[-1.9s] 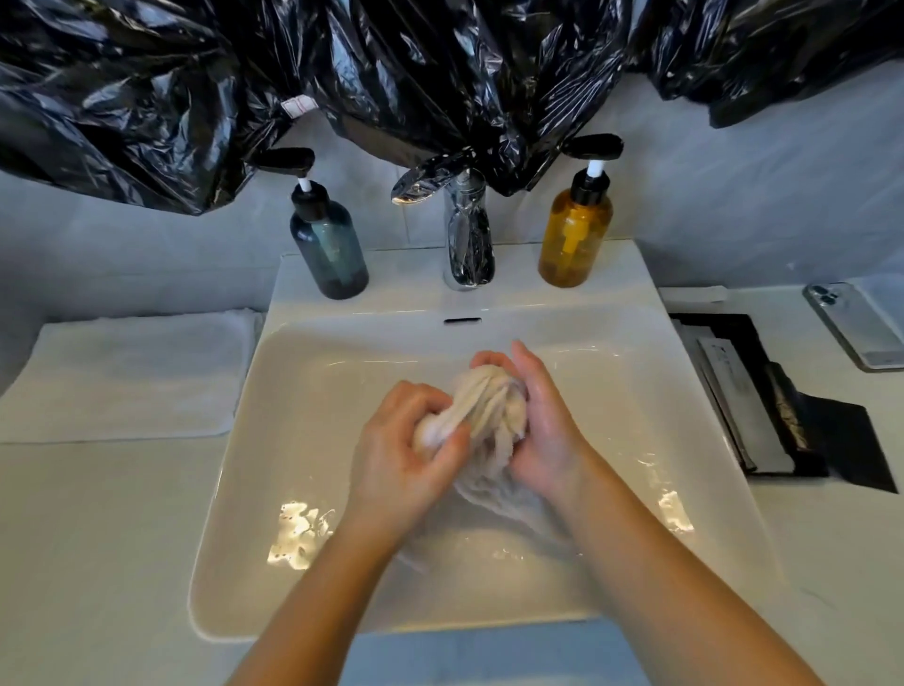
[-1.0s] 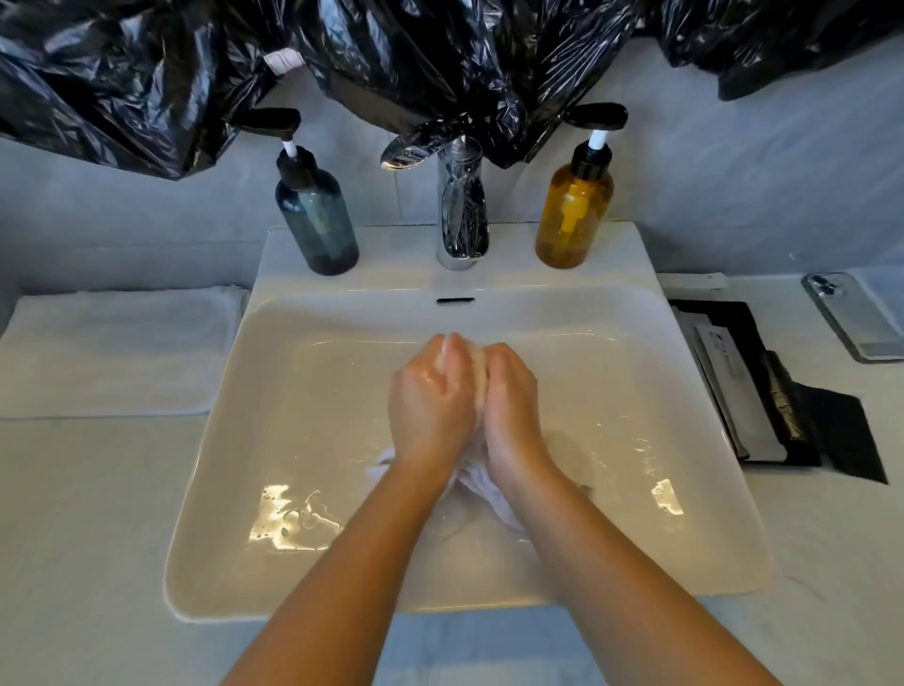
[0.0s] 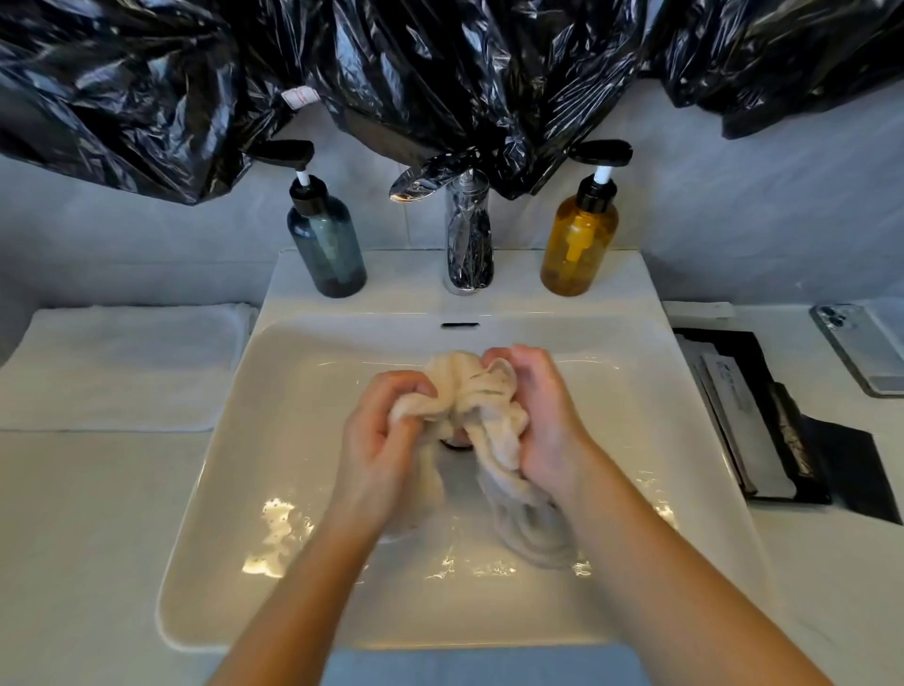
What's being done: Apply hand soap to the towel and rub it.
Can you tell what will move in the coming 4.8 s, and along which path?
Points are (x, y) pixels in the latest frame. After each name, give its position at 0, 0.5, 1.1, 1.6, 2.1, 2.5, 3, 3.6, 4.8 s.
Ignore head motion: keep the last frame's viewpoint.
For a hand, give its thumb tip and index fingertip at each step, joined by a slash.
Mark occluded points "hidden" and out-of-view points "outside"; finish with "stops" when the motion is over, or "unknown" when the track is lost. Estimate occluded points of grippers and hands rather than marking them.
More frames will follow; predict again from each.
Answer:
white towel with orange lettering: (477, 417) (481, 463) (483, 447) (511, 433) (486, 446) (515, 457) (459, 435) (469, 416) (458, 485)
left hand: (426, 409)/(433, 394) (469, 375)/(465, 403) (465, 344)/(457, 356) (436, 418)/(436, 387) (397, 437)/(411, 408) (421, 377)/(415, 401) (427, 384)/(437, 396) (452, 402)/(445, 417) (412, 499)/(407, 444)
right hand: (489, 354)/(479, 371) (459, 346)/(449, 374) (487, 387)/(477, 393) (551, 360)/(548, 363) (487, 406)/(466, 376) (430, 359)/(427, 404) (451, 399)/(449, 407) (436, 336)/(433, 398) (464, 496)/(450, 429)

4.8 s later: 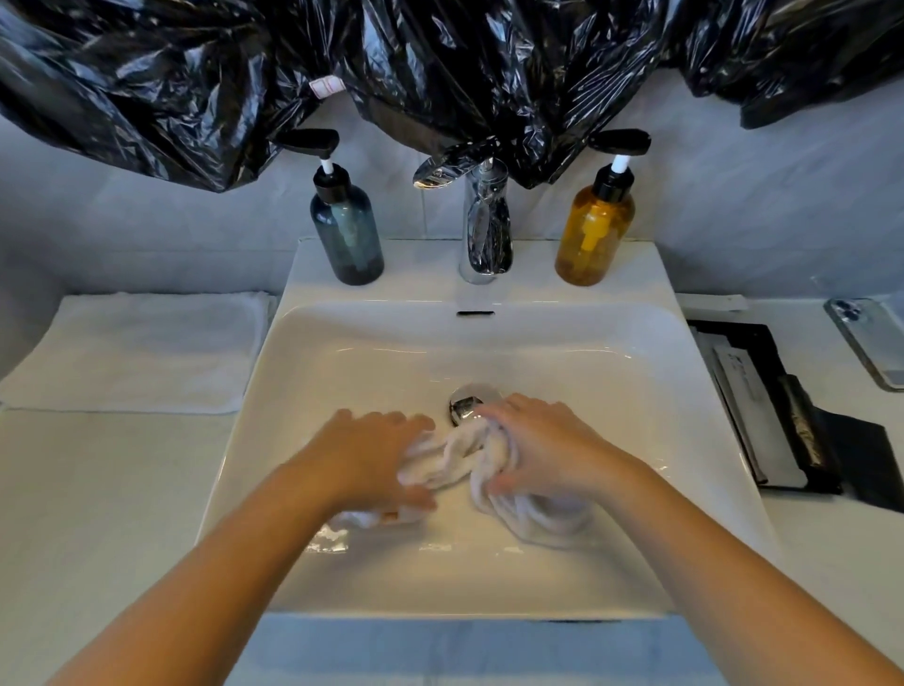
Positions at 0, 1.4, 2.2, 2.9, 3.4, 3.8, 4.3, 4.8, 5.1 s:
white towel with orange lettering: (473, 467) (456, 476) (476, 474) (458, 477) (418, 423) (466, 452) (460, 445) (438, 441) (405, 453)
left hand: (429, 479)/(423, 428) (480, 399)/(483, 376) (462, 351)/(472, 386) (503, 393)/(492, 363) (407, 338)/(428, 320) (469, 344)/(473, 372) (468, 339)/(470, 365) (425, 304)/(438, 346) (500, 387)/(502, 371)
right hand: (479, 477)/(466, 414) (493, 360)/(450, 385) (492, 364)/(466, 386) (515, 348)/(475, 378) (505, 369)/(500, 353) (511, 360)/(500, 378) (510, 362)/(500, 378) (458, 396)/(471, 369) (522, 341)/(474, 363)

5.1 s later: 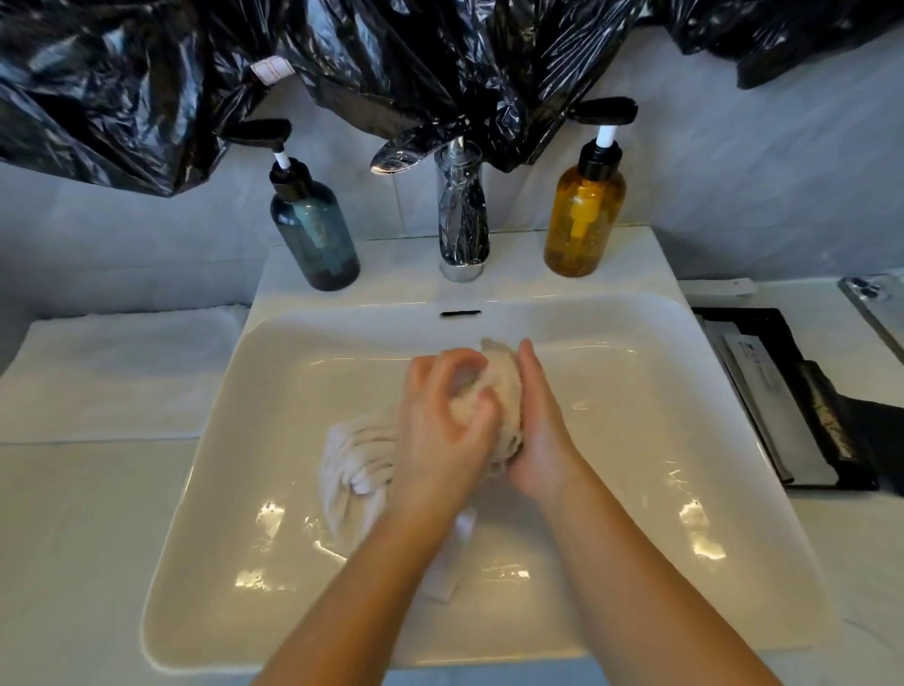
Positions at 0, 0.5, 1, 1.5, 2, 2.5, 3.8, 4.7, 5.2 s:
white towel with orange lettering: (384, 474) (467, 474) (475, 484) (399, 472) (452, 482) (453, 503) (511, 480) (477, 446) (501, 445)
left hand: (485, 393)/(487, 375) (489, 353)/(496, 373) (497, 446)/(497, 425) (497, 373)/(495, 394) (469, 340)/(465, 378) (447, 459)/(448, 449) (474, 435)/(450, 400) (442, 321)/(451, 366) (473, 364)/(458, 392)
right hand: (510, 341)/(458, 367) (521, 359)/(501, 381) (504, 479)/(489, 415) (488, 325)/(479, 369) (479, 389)/(477, 409) (490, 454)/(493, 404) (547, 392)/(574, 399) (479, 365)/(485, 386) (514, 380)/(520, 400)

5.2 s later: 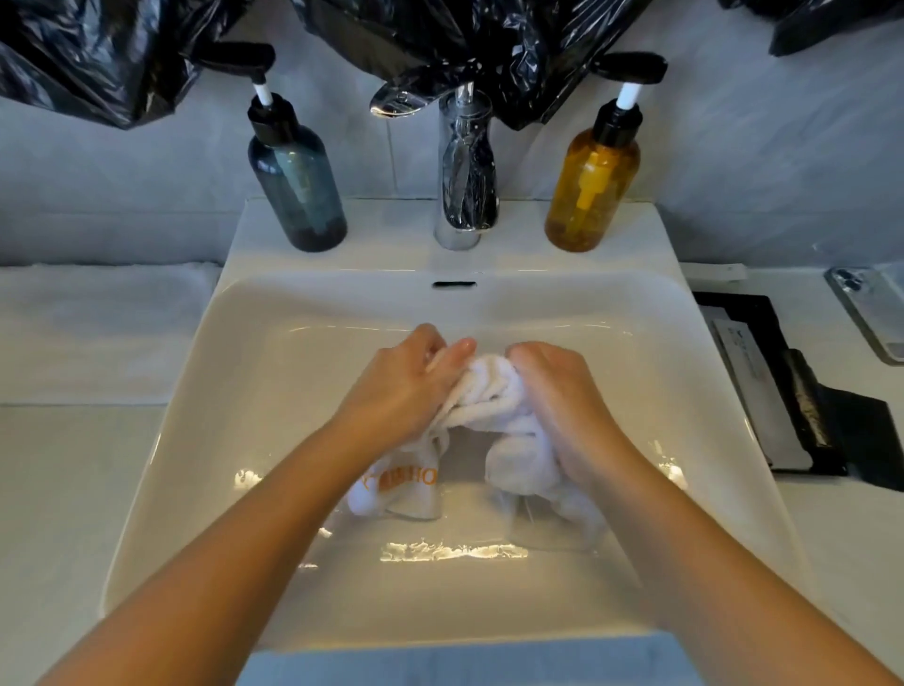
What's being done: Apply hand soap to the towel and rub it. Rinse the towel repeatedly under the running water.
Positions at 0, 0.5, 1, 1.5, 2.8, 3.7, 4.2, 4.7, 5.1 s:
white towel with orange lettering: (494, 424) (495, 434) (440, 432) (500, 449) (457, 416) (478, 460) (470, 449) (464, 448) (450, 446)
chrome faucet lever: (414, 92) (414, 92) (414, 92) (414, 92) (414, 92) (414, 92) (404, 90) (435, 54) (435, 54)
left hand: (469, 338)/(450, 367) (401, 429)/(415, 405) (397, 347)/(385, 394) (386, 325)/(379, 373) (385, 352)/(397, 345) (394, 415)/(375, 393) (393, 417)/(387, 390) (393, 435)/(382, 434) (389, 423)/(390, 394)
right hand: (511, 357)/(518, 378) (480, 411)/(485, 374) (428, 303)/(420, 344) (401, 363)/(389, 383) (460, 334)/(447, 353) (499, 278)/(501, 269) (409, 102)/(421, 104) (478, 285)/(474, 299) (411, 280)/(432, 283)

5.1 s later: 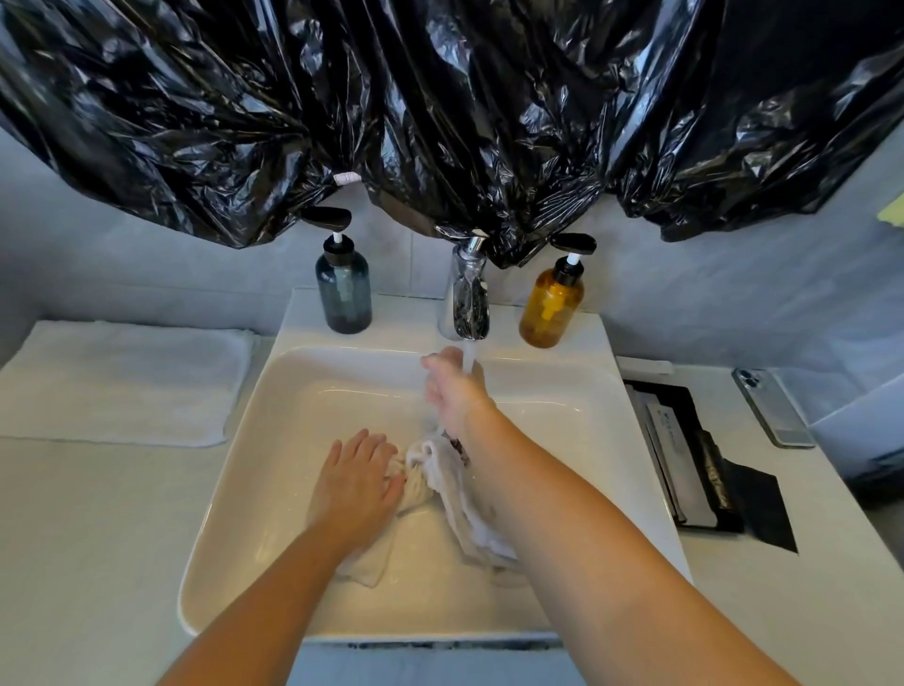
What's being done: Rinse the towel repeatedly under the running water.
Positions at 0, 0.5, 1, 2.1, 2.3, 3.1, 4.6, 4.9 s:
white towel with orange lettering: (441, 492) (489, 520) (476, 489) (487, 443) (480, 452) (467, 446) (470, 464) (475, 436)
left hand: (397, 470)/(393, 449) (490, 383)/(479, 406) (447, 492)/(434, 437) (406, 451)/(427, 403) (423, 456)/(436, 399) (444, 376)/(453, 400) (451, 367)/(461, 384) (450, 395)/(452, 404)
right hand: (420, 361)/(435, 364) (461, 481)/(476, 476) (485, 486)/(484, 439) (503, 417)/(510, 414) (492, 452)/(482, 396) (455, 391)/(448, 399) (467, 406)/(459, 406) (481, 383)/(486, 399)

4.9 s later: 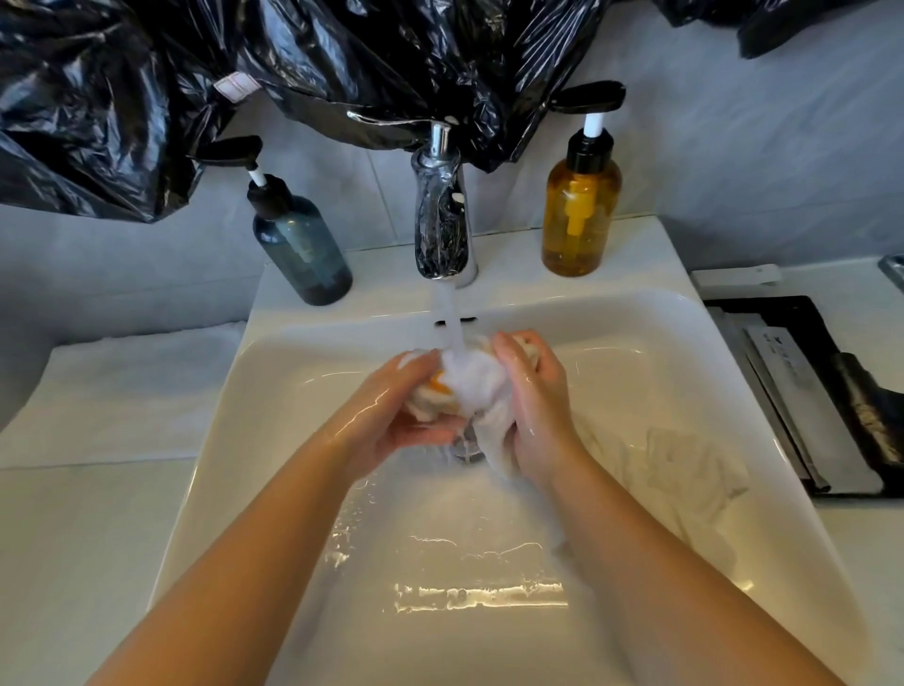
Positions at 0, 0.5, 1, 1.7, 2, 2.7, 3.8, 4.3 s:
white towel with orange lettering: (492, 410) (500, 414) (486, 420) (562, 451) (574, 457) (499, 400) (502, 397) (498, 409)
left hand: (448, 361)/(455, 372) (439, 376)/(448, 361) (446, 341)/(461, 342) (463, 340)/(465, 373) (471, 354)/(477, 390) (433, 337)/(456, 348) (497, 368)/(461, 314) (425, 302)/(407, 303)
right hand: (490, 338)/(498, 359) (486, 351)/(470, 333) (484, 346)/(476, 357) (470, 354)/(452, 364) (488, 338)/(471, 359) (525, 339)/(471, 336) (497, 343)/(483, 345) (473, 342)/(471, 351)

